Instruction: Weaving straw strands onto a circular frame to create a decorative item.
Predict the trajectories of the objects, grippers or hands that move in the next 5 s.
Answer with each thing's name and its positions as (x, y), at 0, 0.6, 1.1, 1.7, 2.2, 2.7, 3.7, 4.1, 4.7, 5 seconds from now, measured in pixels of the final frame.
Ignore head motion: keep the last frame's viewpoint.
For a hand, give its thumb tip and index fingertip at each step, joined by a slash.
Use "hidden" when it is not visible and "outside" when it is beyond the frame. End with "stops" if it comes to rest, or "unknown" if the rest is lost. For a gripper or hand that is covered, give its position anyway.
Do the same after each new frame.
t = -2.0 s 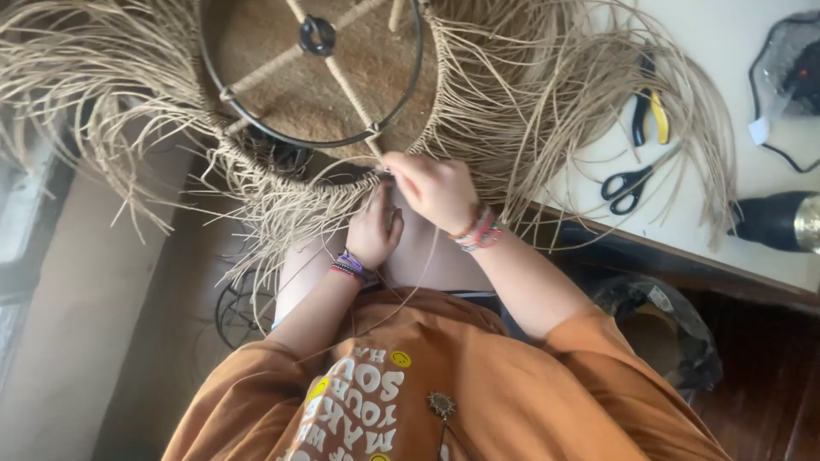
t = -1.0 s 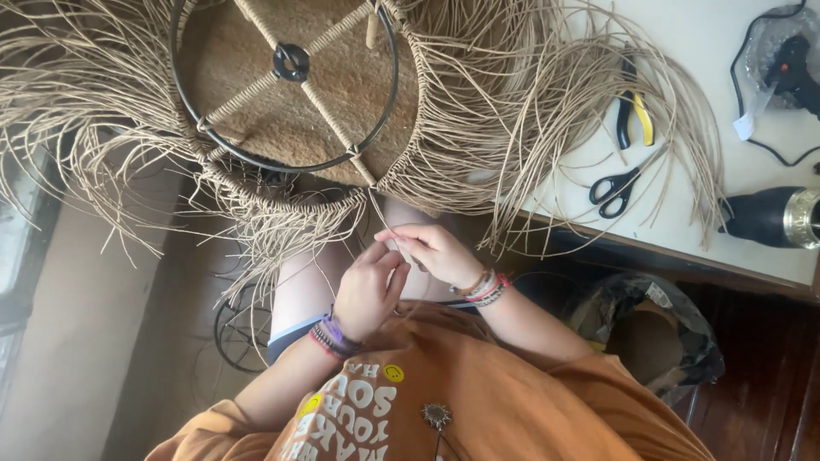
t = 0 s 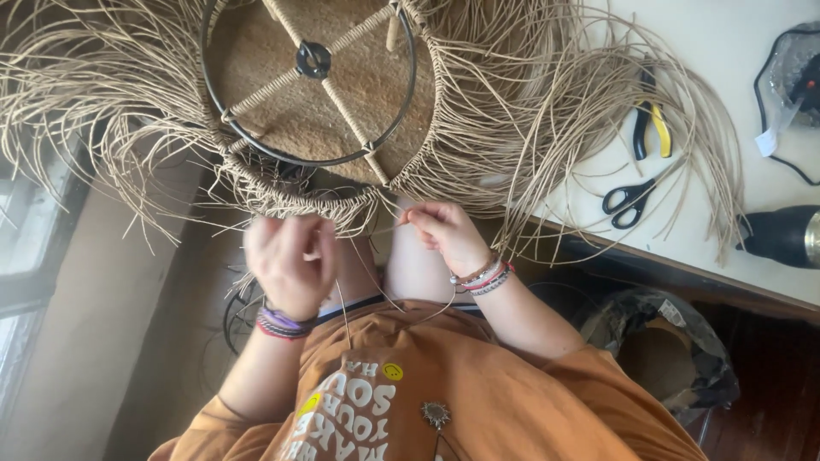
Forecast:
round metal frame with straw fringe: (313, 67) (313, 67) (313, 67) (313, 67) (313, 67) (331, 67) (338, 73) (339, 72) (339, 68) (331, 68)
single straw strand: (384, 209) (383, 216) (394, 207) (379, 223) (412, 279) (379, 285) (375, 278) (375, 278) hidden hidden
left hand: (327, 222)/(326, 225) (334, 177)/(348, 216) (256, 121)/(275, 155) (420, 246)/(414, 262) (386, 261)/(370, 264) (363, 291)/(371, 278) (391, 194)/(376, 198) (358, 187)/(355, 178) (290, 268)/(254, 211) (238, 175)/(233, 172)
right hand: (410, 213)/(402, 218) (394, 221)/(395, 225) (409, 218)/(416, 229) (397, 264)/(399, 267) (426, 196)/(421, 190) (371, 163)/(391, 148) (371, 153)/(386, 148) (368, 155)/(389, 153) (363, 153)/(384, 155) (359, 151)/(380, 156)

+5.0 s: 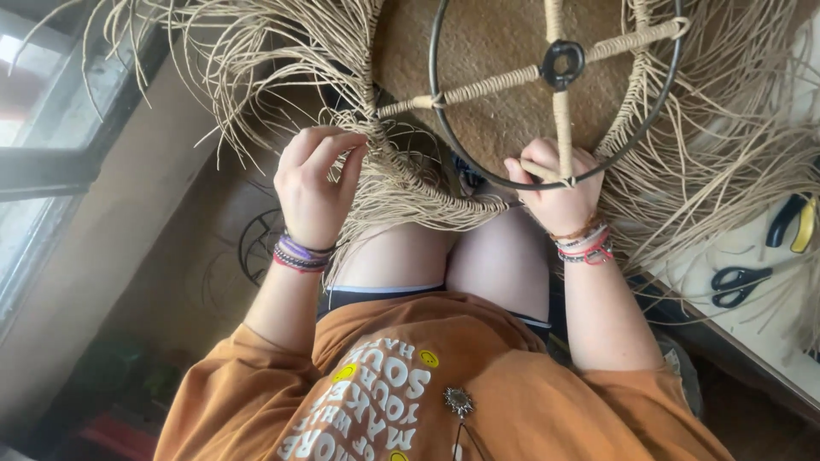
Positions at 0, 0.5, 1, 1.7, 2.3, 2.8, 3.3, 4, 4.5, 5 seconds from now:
round metal frame with straw fringe: (553, 70) (544, 73) (541, 71) (544, 79) (546, 79) (545, 79) (543, 77) (527, 79) (522, 88) (522, 88)
left hand: (367, 146)/(367, 142) (367, 120)/(364, 119) (343, 113)/(345, 113) (367, 119)/(362, 121) (372, 126)/(364, 132) (377, 129)/(368, 138) (378, 137)/(369, 145) (379, 152)/(373, 160) (385, 160)/(381, 167) (388, 164)/(382, 170)
right hand: (507, 159)/(523, 169) (500, 154)/(518, 165) (498, 153)/(516, 163) (498, 154)/(520, 163) (499, 154)/(521, 163) (499, 152)/(520, 162) (499, 152)/(520, 163) (440, 263)/(444, 250) (433, 272)/(434, 260) (434, 272)/(433, 262)

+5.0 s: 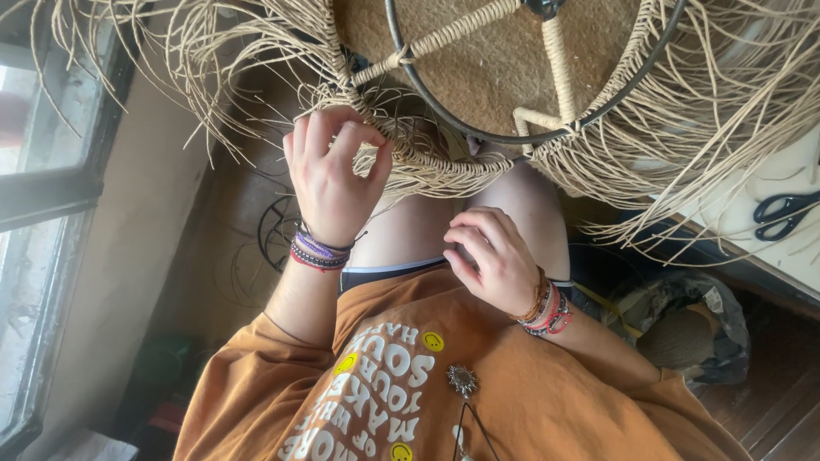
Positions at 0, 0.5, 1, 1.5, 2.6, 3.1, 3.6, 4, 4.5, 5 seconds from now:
left hand: (383, 137)/(377, 145) (392, 141)/(384, 148) (396, 146)/(383, 153) (400, 144)/(382, 154) (430, 159)/(413, 164) stops
right hand: (446, 250)/(445, 238) (441, 251)/(438, 236) (388, 242)/(412, 158) (395, 249)/(420, 165) (408, 253)/(433, 174) (418, 254)/(446, 174) (424, 256)/(457, 177) (428, 256)/(463, 178) (435, 256)/(473, 178) (442, 256)/(479, 177)

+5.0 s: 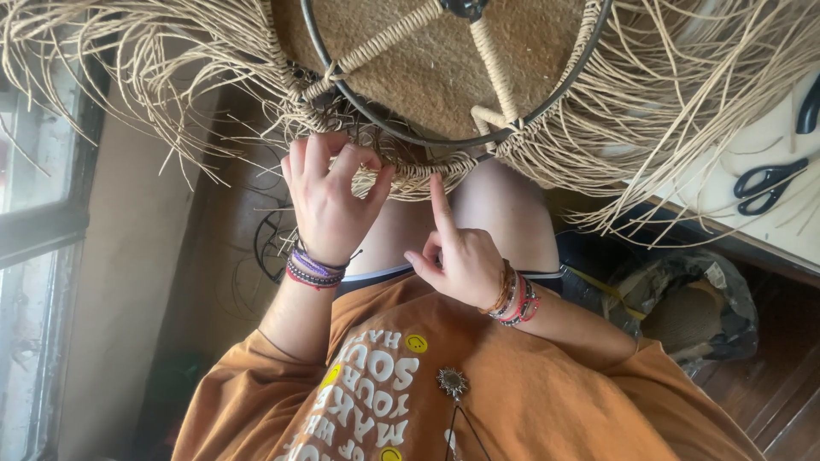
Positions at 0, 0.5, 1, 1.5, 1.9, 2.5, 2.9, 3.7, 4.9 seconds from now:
round metal frame with straw fringe: (455, 23) (455, 23) (455, 23) (455, 23) (455, 23) (455, 23) (455, 23) outside outside
left hand: (390, 163)/(371, 170) (388, 164)/(371, 170) (389, 164)/(372, 171) (389, 167)/(371, 172) (389, 167)/(373, 172) (384, 135)/(386, 138) (489, 193)/(488, 190) (456, 148)/(431, 143) (387, 142)/(342, 127)
right hand: (412, 254)/(439, 172) (418, 251)/(448, 172) (421, 252)/(454, 173) (430, 249)/(469, 172) (433, 249)/(469, 171) (510, 176)/(507, 150) (553, 174)/(544, 151) (478, 80)/(468, 74) (463, 56)/(483, 106)

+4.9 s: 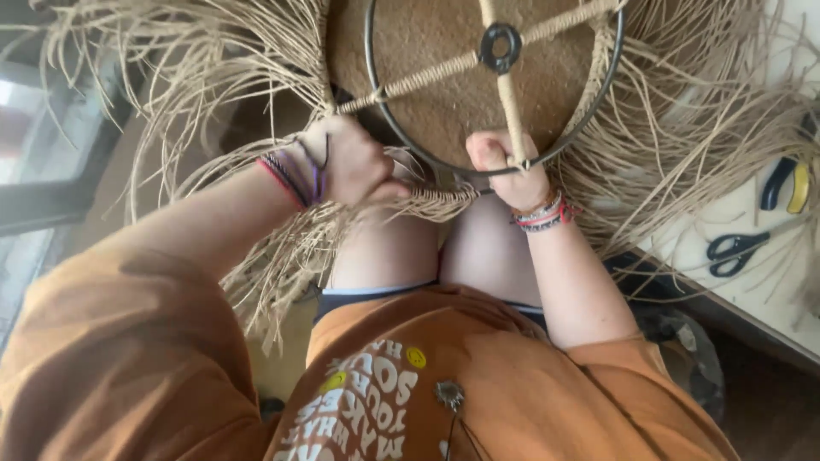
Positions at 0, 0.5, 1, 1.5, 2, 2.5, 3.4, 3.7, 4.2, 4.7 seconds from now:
round metal frame with straw fringe: (493, 55) (492, 59) (492, 60) (490, 47) (495, 57) (487, 54) (479, 62) (406, 34) stops
left hand: (403, 194)/(364, 174) (453, 215)/(428, 186) (449, 212)/(422, 192) (474, 207)/(440, 202) (459, 223)/(476, 179) (480, 206)/(463, 203) (465, 264)/(455, 239) (525, 289)/(519, 259) (677, 274)/(676, 262) (662, 228)/(630, 199)
right hand: (481, 136)/(492, 175) (475, 140)/(478, 171) (474, 147)/(459, 158) (475, 138)/(458, 138) (475, 146)/(461, 146) (479, 140)/(473, 165) (477, 144)/(480, 156) (524, 244)/(538, 203) (716, 242)/(725, 229) (725, 221)/(740, 191)

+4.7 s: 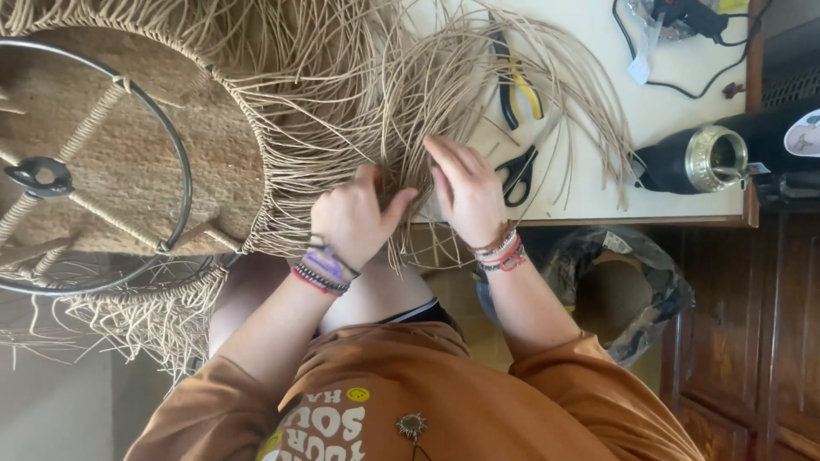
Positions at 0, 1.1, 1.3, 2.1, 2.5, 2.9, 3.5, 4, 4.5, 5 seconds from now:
single straw strand: hidden hidden hidden hidden hidden (546, 169) (534, 218) (548, 227) (367, 265) (359, 279)
left hand: (413, 193)/(375, 183) (396, 203)/(399, 196) (421, 219)/(412, 210) (381, 148)/(375, 151) (429, 245)/(431, 250) (410, 217)/(417, 218) (457, 206)/(481, 198) (331, 145)/(358, 142) (348, 301)/(368, 307) (244, 244)/(288, 215)
right hand: (441, 163)/(421, 137) (488, 194)/(479, 180) (475, 211)/(468, 204) (517, 187)/(512, 182) (538, 142)/(527, 137) (563, 132)/(555, 130) (526, 237)/(513, 236) (551, 244)/(542, 242) (379, 248)/(375, 250) (396, 289)/(390, 292)

